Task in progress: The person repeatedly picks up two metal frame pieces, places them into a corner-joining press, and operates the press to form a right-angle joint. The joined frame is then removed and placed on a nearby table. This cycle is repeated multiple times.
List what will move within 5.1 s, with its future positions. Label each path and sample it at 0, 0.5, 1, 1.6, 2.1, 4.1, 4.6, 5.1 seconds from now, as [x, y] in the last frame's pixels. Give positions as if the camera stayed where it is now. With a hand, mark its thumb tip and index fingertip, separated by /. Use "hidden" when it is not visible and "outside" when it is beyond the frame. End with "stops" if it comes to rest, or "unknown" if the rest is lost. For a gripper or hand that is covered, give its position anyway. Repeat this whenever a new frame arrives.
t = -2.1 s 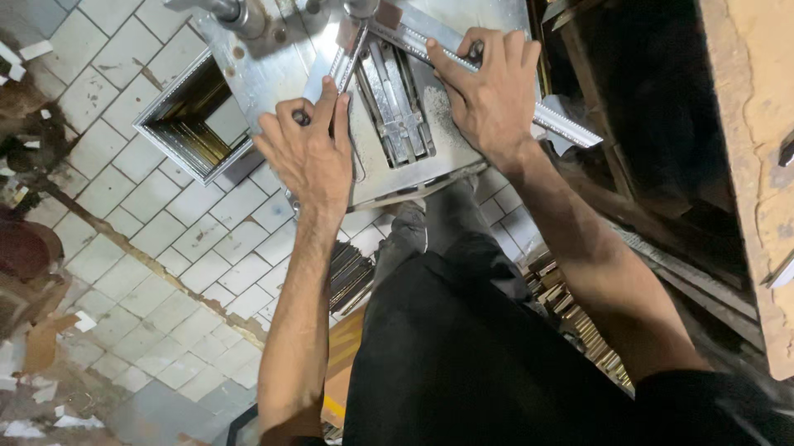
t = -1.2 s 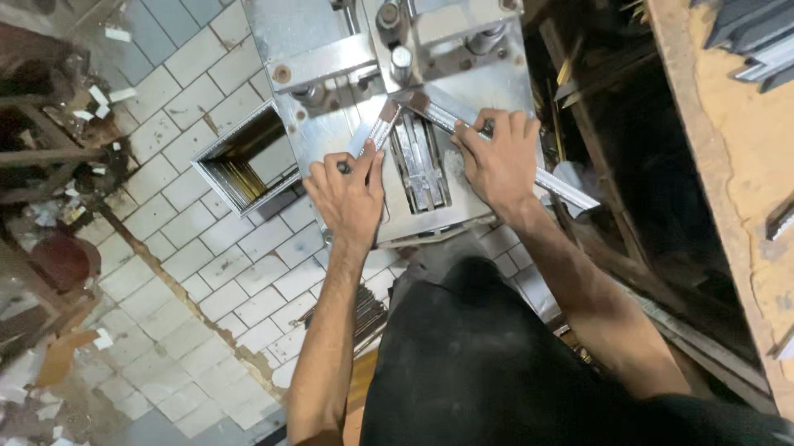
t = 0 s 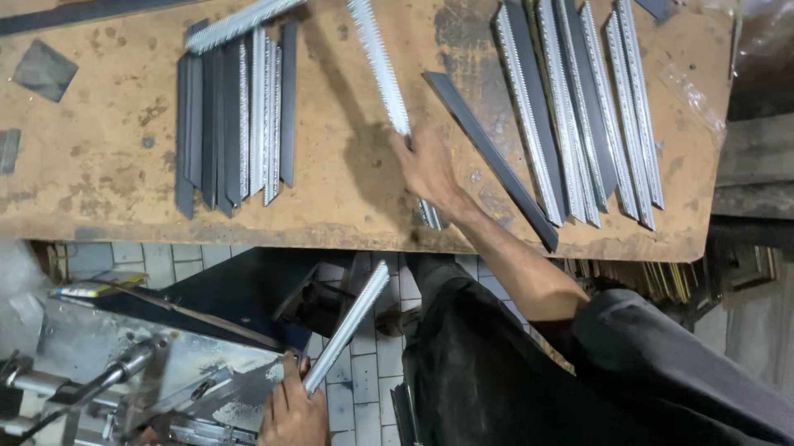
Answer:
short silver frame strip: hidden hidden outside outside outside outside outside [288, 356]
long silver frame strip: [347, 325] [361, 402] outside outside outside outside [305, 443] [381, 418]
L-shaped silver frame half: [382, 72] [297, 343] [346, 431] [317, 428] outside [323, 416] outside outside
left hand: [305, 365]/[288, 358] [313, 424]/[294, 430] outside outside [212, 441]/[185, 443] outside outside unknown
right hand: [389, 139]/[394, 135] [311, 377]/[314, 391] [306, 319]/[264, 335] [253, 354]/[227, 363] [223, 366]/[203, 368] unknown

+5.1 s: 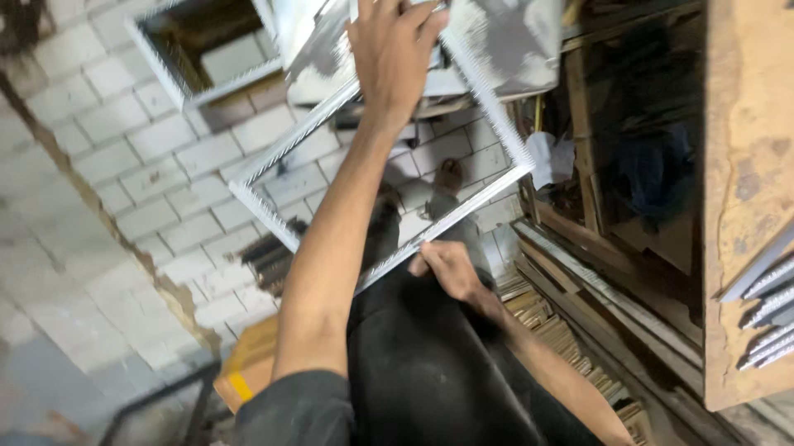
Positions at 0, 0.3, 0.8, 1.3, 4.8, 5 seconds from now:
short silver frame strip: [486, 99] [448, 41] [452, 6] outside [254, 13] [254, 13]
long silver frame strip: [440, 227] [429, 226] [441, 196] [437, 186] [227, 85] [227, 85]
L-shaped silver frame half: [308, 126] [299, 114] [273, 127] [277, 113] outside outside
short silver frame strip: hidden hidden hidden hidden [517, 111] [480, 137]
right hand: [424, 239]/[418, 261] [481, 103]/[491, 78] [475, 13]/outside outside [577, 116]/[569, 84] [588, 132]/[594, 111]

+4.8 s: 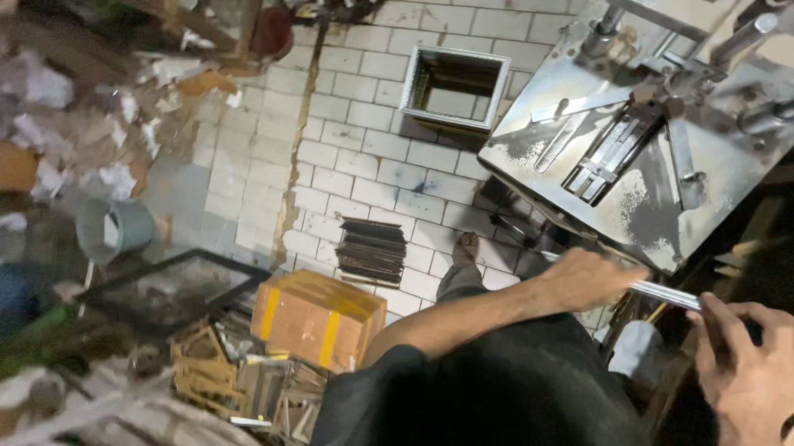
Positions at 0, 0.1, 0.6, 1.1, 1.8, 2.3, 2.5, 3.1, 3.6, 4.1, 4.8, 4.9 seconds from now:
short silver frame strip: [651, 291] [602, 287] [557, 282] [575, 312] [572, 144] [591, 142] [589, 144] [597, 140] [584, 142] [555, 199] outside outside
long silver frame strip: hidden hidden hidden hidden [695, 287] [685, 228] [683, 229] [684, 231] [685, 239] [630, 277] outside outside
left hand: [627, 289]/[635, 273] [564, 288]/[564, 277] [530, 296]/[538, 269] [547, 327]/[552, 305] [539, 170]/[555, 151] [578, 157]/[587, 135] [574, 155]/[581, 137] [583, 152]/[588, 135] [578, 152]/[582, 138] [527, 210]/[530, 193] outside outside
right hand: [704, 335]/[715, 304] [704, 352]/[721, 339] outside outside [668, 321]/[686, 296] [656, 203]/[669, 185] [655, 210]/[665, 185] [653, 193]/[663, 199] [648, 193]/[652, 190] [624, 343]/[640, 308] outside outside

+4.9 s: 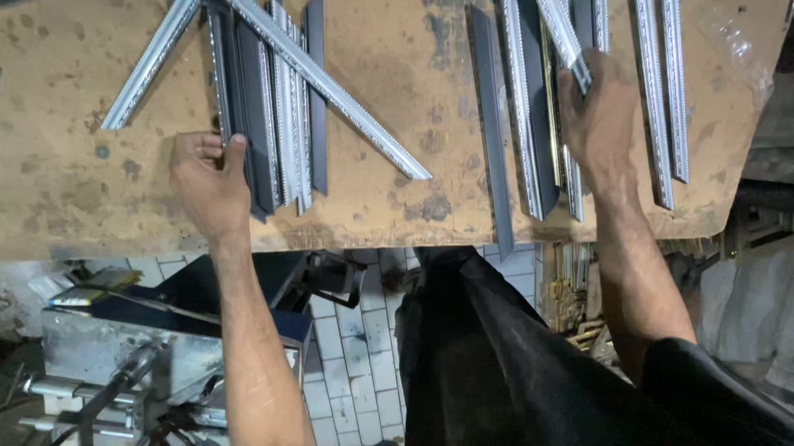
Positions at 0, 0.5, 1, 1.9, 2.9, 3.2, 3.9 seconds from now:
short silver frame strip: [151, 64] hidden hidden hidden hidden hidden [330, 69]
long silver frame strip: [329, 89] [329, 89] [329, 89] [329, 89] [329, 89] [329, 89] [332, 235]
short silver frame strip: [221, 81] [255, 349] [195, 407] [194, 404] [259, 440] [269, 442] outside
long silver frame strip: [562, 40] [371, 169] [239, 339] [246, 328] [280, 373] [330, 364] [366, 326]
left hand: [234, 133]/[217, 137] [280, 382]/[261, 368] [223, 417]/[204, 418] [212, 413]/[197, 412] [282, 438]/[270, 440] [313, 404]/[291, 387] [327, 359]/[293, 359]
right hand: [564, 69]/[578, 56] [419, 210]/[395, 189] [230, 352]/[208, 357] [224, 349]/[218, 344] [313, 353]/[290, 326] [326, 375]/[305, 351] [323, 298]/[325, 299]

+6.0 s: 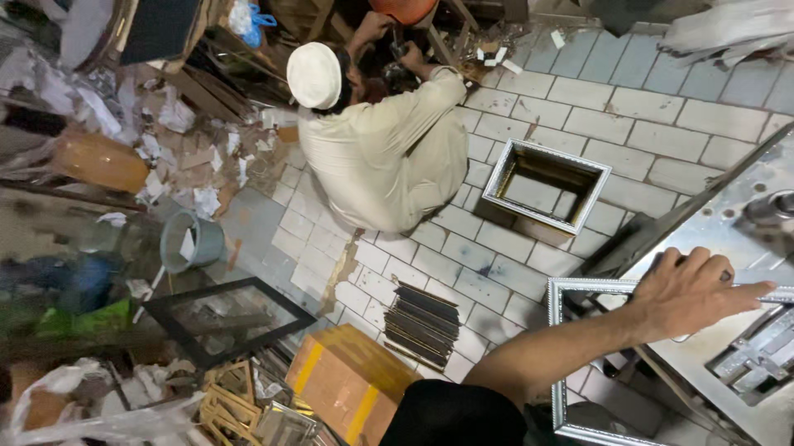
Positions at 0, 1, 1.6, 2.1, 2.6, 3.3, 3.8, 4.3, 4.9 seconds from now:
long silver frame strip: [608, 437] outside outside outside outside outside outside outside outside
long silver frame strip: [645, 287] [661, 285] [661, 298] [661, 299] [672, 292] stops
left hand: [752, 306]/[787, 284] [726, 299]/[763, 284] [736, 316]/[756, 295] [741, 316]/[760, 291] [740, 313]/[761, 292] [748, 313]/[765, 286] stops

